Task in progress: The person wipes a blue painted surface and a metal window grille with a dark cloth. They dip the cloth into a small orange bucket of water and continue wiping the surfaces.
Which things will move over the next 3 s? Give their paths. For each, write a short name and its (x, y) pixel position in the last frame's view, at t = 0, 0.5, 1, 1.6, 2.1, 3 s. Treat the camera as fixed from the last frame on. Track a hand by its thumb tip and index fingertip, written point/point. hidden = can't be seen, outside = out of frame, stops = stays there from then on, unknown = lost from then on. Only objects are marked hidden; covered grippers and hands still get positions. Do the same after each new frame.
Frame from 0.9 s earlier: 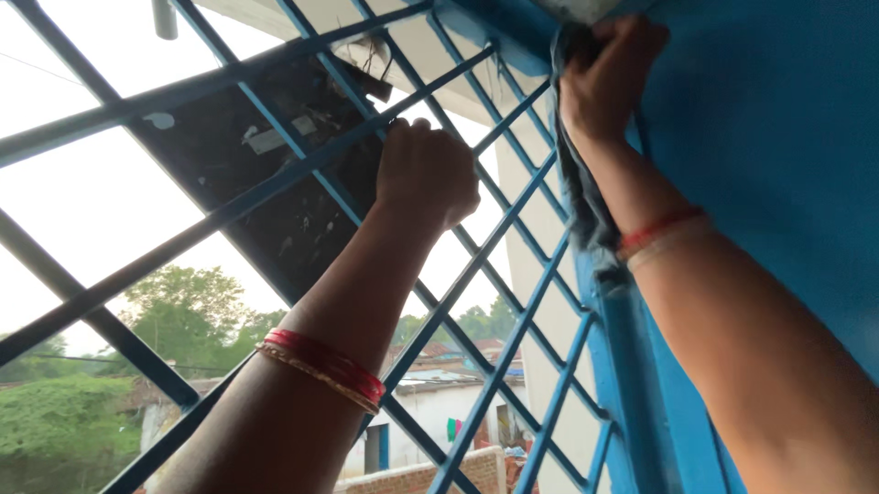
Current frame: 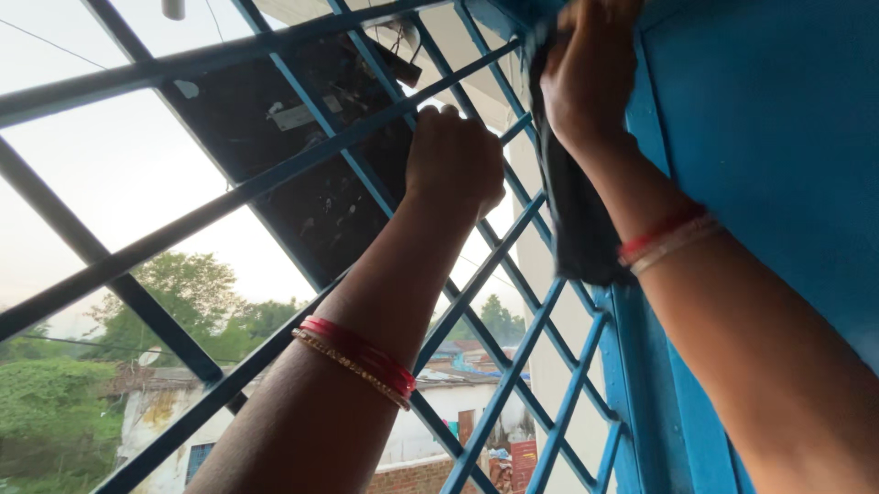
dark cloth: (574, 185) (536, 189) (598, 193) (568, 195) (526, 204) (537, 243)
left hand: (477, 182)/(459, 179) (475, 196)/(458, 189) (472, 191)/(452, 184) (483, 195)/(462, 188) (503, 195)/(469, 183) (452, 193)/(433, 130)
right hand: (557, 38)/(576, 1) (497, 90)/(511, 47) (605, 79)/(630, 59) (535, 98)/(553, 82) (485, 85)/(508, 42) (496, 134)/(502, 99)

